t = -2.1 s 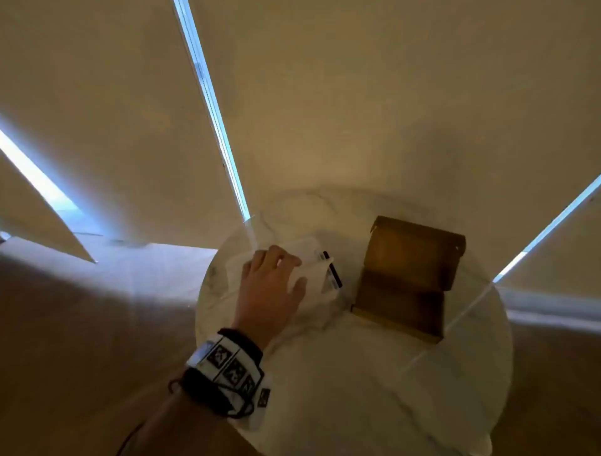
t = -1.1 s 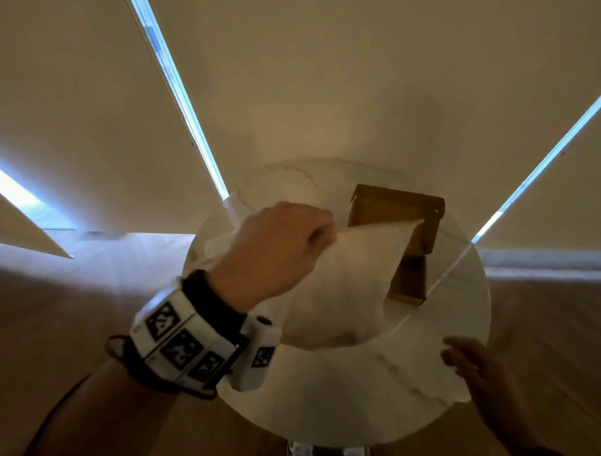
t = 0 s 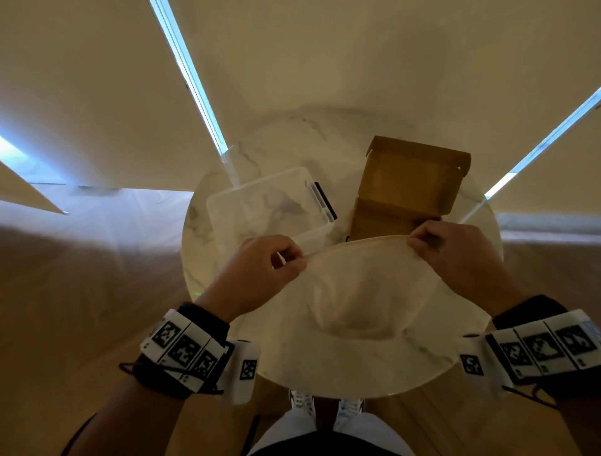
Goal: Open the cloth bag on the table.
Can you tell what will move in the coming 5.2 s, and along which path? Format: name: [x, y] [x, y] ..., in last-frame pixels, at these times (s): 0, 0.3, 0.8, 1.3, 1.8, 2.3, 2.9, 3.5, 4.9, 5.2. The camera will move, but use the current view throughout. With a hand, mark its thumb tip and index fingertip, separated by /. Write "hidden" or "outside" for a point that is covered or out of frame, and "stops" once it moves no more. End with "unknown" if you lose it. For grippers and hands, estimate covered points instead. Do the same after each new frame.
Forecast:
translucent white cloth bag: [362, 291] [361, 300] [361, 298] [361, 283] [363, 287] [365, 295] [361, 305] [357, 301] [351, 296] [352, 292]
left hand: [302, 260]/[305, 265] [321, 248]/[316, 258] [320, 246]/[324, 254] [285, 239]/[291, 244] [310, 252]/[313, 259] [365, 270]/[348, 279] [362, 255]/[356, 271] [358, 257]/[353, 251] [323, 267]/[314, 281] [326, 293]/[338, 278]
right hand: [408, 240]/[409, 245] [336, 250]/[336, 239] [325, 249]/[326, 246] [448, 249]/[449, 247] [396, 239]/[384, 294] [371, 271]/[370, 291] [378, 279]/[385, 295] [353, 247]/[357, 255] [372, 267]/[381, 272] [378, 298]/[365, 282]

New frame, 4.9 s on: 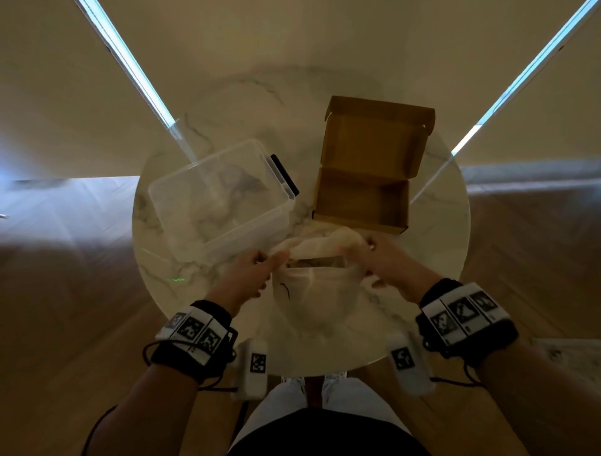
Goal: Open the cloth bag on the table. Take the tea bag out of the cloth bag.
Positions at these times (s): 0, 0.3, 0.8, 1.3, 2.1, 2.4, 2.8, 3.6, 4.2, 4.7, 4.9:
translucent white cloth bag: [317, 277] [319, 273] [317, 289] [312, 295] [311, 304] [315, 304] [316, 313] [314, 313] [319, 326] [326, 318] [329, 300]
left hand: [285, 250]/[279, 265] [292, 277]/[303, 260] [306, 297]/[307, 293] [284, 302]/[282, 301] [288, 293]/[290, 295] [292, 270]/[297, 273] [289, 267]/[281, 267] [290, 260]/[289, 260] [312, 335]/[296, 338] [312, 324]/[305, 327] [298, 312]/[293, 313]
right hand: [337, 244]/[348, 247] [346, 275]/[331, 260] [334, 292]/[326, 288] [331, 292]/[321, 284] [335, 282]/[339, 284] [340, 261]/[333, 262] [336, 262]/[335, 264] [324, 261]/[327, 254] [317, 291]/[323, 272] [324, 265]/[331, 267] [359, 252]/[371, 262]

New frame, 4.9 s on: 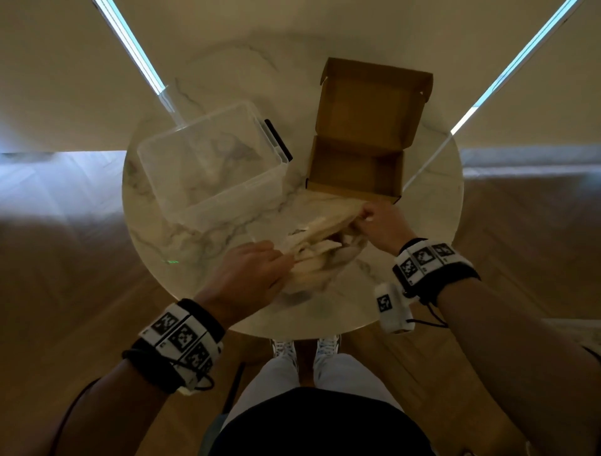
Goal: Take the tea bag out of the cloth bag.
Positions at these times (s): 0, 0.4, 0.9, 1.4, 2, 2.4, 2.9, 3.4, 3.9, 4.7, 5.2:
translucent white cloth bag: [317, 246] [313, 254] [301, 250] [315, 237] [322, 229] stops
white tea bag: hidden hidden hidden hidden [318, 233] [350, 213] [348, 206] [348, 201] [318, 242] hidden hidden
white tea bag: hidden hidden hidden hidden hidden hidden hidden [320, 208] [312, 178] [342, 219] [347, 214]
left hand: [288, 270]/[284, 272] [284, 265]/[273, 269] [289, 274]/[274, 228] [316, 271]/[308, 232] [323, 213]/[332, 216] [340, 192]/[339, 200] [294, 251]/[295, 248] [290, 180]/[298, 188] [317, 188]/[317, 191] [316, 244]/[311, 247] [307, 239]/[289, 244]
right hand: [351, 218]/[363, 229] [352, 241]/[359, 235] [324, 275]/[320, 219] [317, 270]/[315, 219] [315, 232]/[309, 233] [340, 205]/[325, 210] [355, 191]/[340, 194] [326, 206]/[320, 205] [325, 214]/[308, 219] [348, 194]/[329, 198] [357, 192]/[337, 193]

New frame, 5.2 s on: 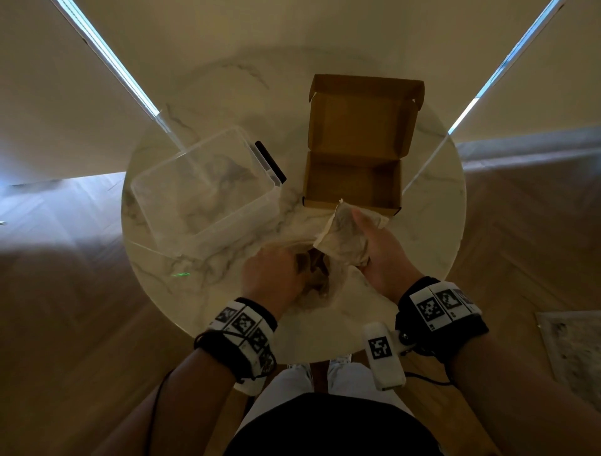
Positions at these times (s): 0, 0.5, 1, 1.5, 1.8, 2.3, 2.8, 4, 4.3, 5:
white tea bag: [345, 235] [343, 233] [345, 250] hidden hidden hidden hidden hidden hidden hidden
white tea bag: hidden [288, 256] [313, 228] [327, 236] [328, 231] [338, 240] [338, 244] hidden hidden hidden
white tea bag: hidden hidden hidden hidden hidden hidden [270, 266] [323, 242] [337, 244] [339, 250]
left hand: [306, 263]/[289, 268] [268, 238]/[273, 247] [298, 191]/[305, 204] [309, 201]/[311, 199] [285, 196]/[295, 198] [281, 270]/[273, 273] [266, 242]/[265, 252] [338, 276]/[334, 278] [275, 232]/[277, 242] [305, 257]/[307, 251]
right hand: [353, 213]/[334, 214] [349, 209]/[332, 211] [334, 220]/[318, 225] [360, 197]/[309, 212] [326, 212]/[316, 212] [336, 220]/[327, 221] [335, 224]/[328, 224] [334, 220]/[306, 239] [346, 216]/[323, 225] [344, 227]/[329, 232]

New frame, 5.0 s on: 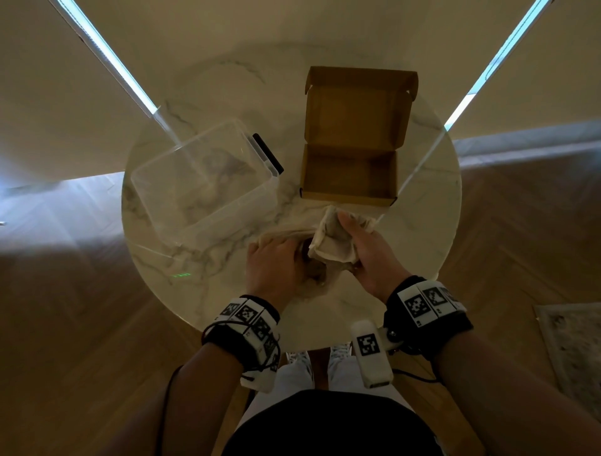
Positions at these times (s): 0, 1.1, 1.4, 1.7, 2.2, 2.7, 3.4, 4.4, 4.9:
white tea bag: hidden [321, 234] [322, 229] [329, 228] [330, 229] [342, 235] [347, 237] [318, 247] hidden
white tea bag: hidden hidden hidden hidden hidden hidden [309, 225] [322, 180] [334, 220]
left hand: [303, 245]/[305, 240] [312, 197]/[316, 201] [311, 198]/[314, 201] [323, 216]/[310, 209] [297, 208]/[296, 209] [324, 258]/[319, 257] [296, 195]/[301, 202] [313, 169]/[320, 176] [334, 241]/[337, 238]
right hand: [340, 213]/[326, 220] [338, 195]/[303, 212] [320, 209]/[307, 210] [327, 205]/[314, 209] [332, 208]/[322, 210] [344, 214]/[334, 217] [336, 212]/[326, 215] [318, 219]/[307, 229] [333, 220]/[315, 225]

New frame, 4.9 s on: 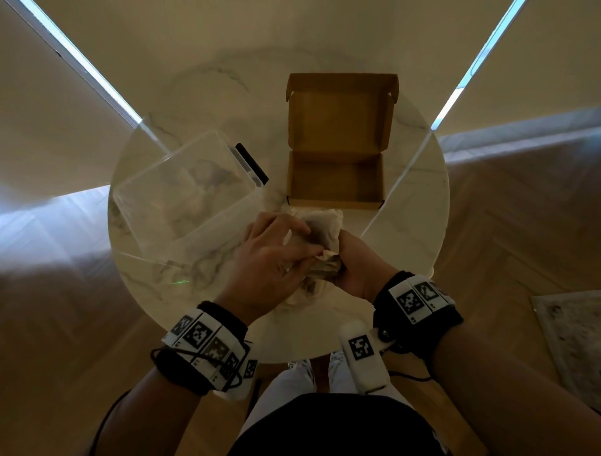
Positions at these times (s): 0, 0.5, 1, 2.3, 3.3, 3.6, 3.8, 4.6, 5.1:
white tea bag: hidden hidden hidden [287, 222] [312, 235] [315, 230] [323, 224] [315, 220] [302, 218]
left hand: [318, 254]/[322, 249] [321, 263]/[324, 248] [297, 263]/[299, 267] [291, 217]/[281, 225] [316, 203]/[317, 207] [296, 193]/[299, 183] [316, 199]/[301, 186] [301, 199]/[315, 180] [276, 174]/[281, 161]
right hand: [319, 229]/[301, 236] [315, 212]/[296, 227] [319, 214]/[310, 210] [300, 226]/[295, 223] [309, 213]/[293, 220] [316, 214]/[304, 212] [324, 208]/[312, 203] [312, 212]/[299, 203] [304, 218]/[297, 204]

